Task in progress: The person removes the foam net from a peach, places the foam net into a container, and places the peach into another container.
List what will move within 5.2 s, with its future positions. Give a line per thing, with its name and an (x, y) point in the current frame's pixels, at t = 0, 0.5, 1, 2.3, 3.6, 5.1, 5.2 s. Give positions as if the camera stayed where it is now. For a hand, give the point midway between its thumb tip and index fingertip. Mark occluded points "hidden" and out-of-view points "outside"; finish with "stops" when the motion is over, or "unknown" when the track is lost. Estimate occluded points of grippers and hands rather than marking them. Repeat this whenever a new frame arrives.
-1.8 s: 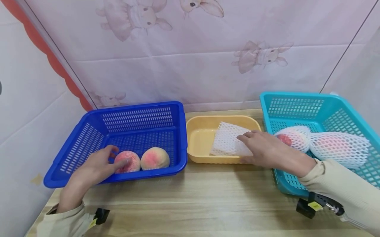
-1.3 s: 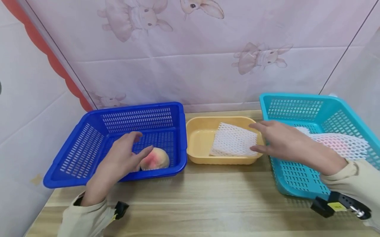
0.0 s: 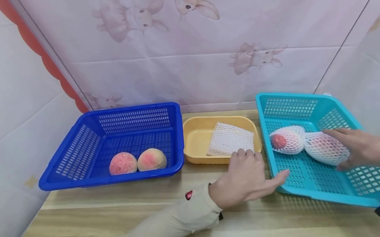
pink and cream peach: (324, 146) (324, 146) (329, 154) (327, 159) (337, 153) (327, 153) (326, 152)
white foam net sleeve: (326, 148) (326, 148) (327, 154) (324, 159) (333, 154) (327, 156) (325, 155)
left hand: (267, 169) (273, 173) stops

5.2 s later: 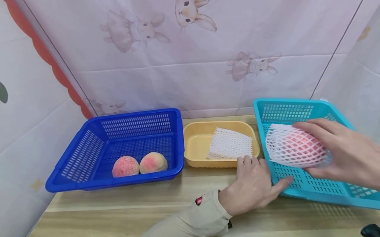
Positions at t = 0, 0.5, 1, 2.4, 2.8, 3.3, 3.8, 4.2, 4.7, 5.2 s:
pink and cream peach: (304, 146) (293, 149) (279, 151) (240, 176) (232, 186) (228, 186) (232, 186) (225, 187) (223, 188) (218, 185)
white foam net sleeve: (297, 146) (287, 150) (275, 151) (235, 177) (228, 187) (224, 187) (228, 187) (225, 187) (227, 187) (229, 186)
left hand: (271, 176) (257, 169) (236, 169) (201, 180) (203, 187) (204, 189) (212, 185) (217, 186) (222, 186) (215, 185)
right hand: (296, 149) (285, 152) (272, 153) (234, 176) (226, 185) (222, 187) (233, 186) (226, 185) (231, 186) (238, 179)

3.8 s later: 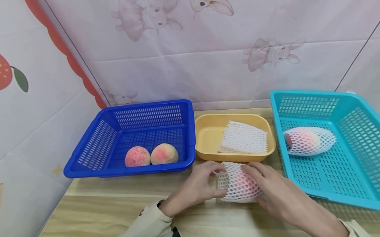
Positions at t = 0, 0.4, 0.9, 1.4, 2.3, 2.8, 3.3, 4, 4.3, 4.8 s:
pink and cream peach: (244, 183) (237, 184) (234, 185) (230, 182) (226, 175) (194, 146) (134, 133) (112, 153) (112, 155) (118, 149)
white foam net sleeve: (240, 183) (237, 184) (238, 183) (241, 182) (251, 174) (260, 149) (252, 117) (239, 134) (241, 136) (246, 136)
left hand: (223, 181) (228, 182) (234, 182) (226, 180) (224, 176) (190, 149) (132, 133) (109, 150) (109, 151) (116, 151)
right hand: (245, 183) (238, 182) (243, 182) (251, 176) (260, 169) (275, 152) (270, 120) (240, 134) (234, 145) (237, 154)

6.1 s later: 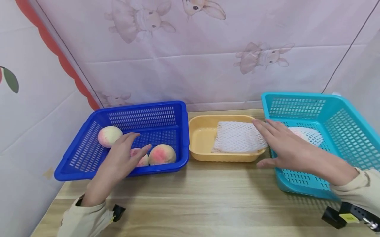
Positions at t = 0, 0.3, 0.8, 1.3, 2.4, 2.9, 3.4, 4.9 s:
cream peach with red tip: (298, 136) (298, 136) (298, 136) (298, 136) (297, 143) (298, 152) (296, 154) (311, 145)
white foam net sleeve: (306, 136) (306, 136) (306, 136) (306, 136) (296, 144) (295, 151) (294, 153) (310, 145)
left hand: (143, 139) (156, 137) (177, 137) (211, 142) (262, 158) (280, 172) (281, 173) (268, 157)
right hand: (251, 142) (253, 137) (267, 129) (282, 141) (294, 145) (290, 150) (290, 153) (300, 145)

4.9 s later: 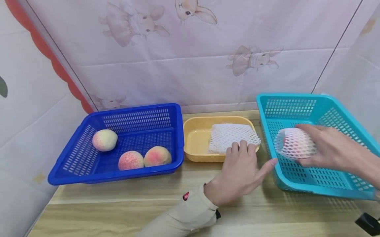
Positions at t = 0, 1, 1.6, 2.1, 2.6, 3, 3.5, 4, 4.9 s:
cream peach with red tip: (298, 144) (270, 146) (233, 173) (226, 182) (228, 180) (230, 180) (227, 179) (226, 180) (220, 179)
white foam net sleeve: (296, 144) (268, 146) (231, 173) (224, 182) (226, 180) (230, 180) (229, 178) stops
left hand: (259, 157) (231, 149) (205, 172) (205, 180) (206, 182) (211, 178) (217, 173) (214, 170) (213, 171)
right hand: (290, 144) (261, 146) (227, 172) (219, 180) (226, 181) (236, 177) (236, 175) (237, 174) (237, 172)

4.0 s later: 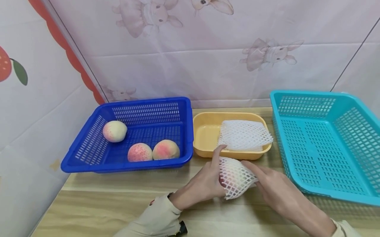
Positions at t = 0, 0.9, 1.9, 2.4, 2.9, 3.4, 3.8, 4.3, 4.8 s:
cream peach with red tip: (235, 178) (229, 176) (224, 177) (221, 177) (219, 178) (216, 179) (213, 180) (211, 181) (210, 182)
left hand: (223, 167) (221, 168) (217, 170) (216, 176) (213, 178) (211, 180) (209, 181) stops

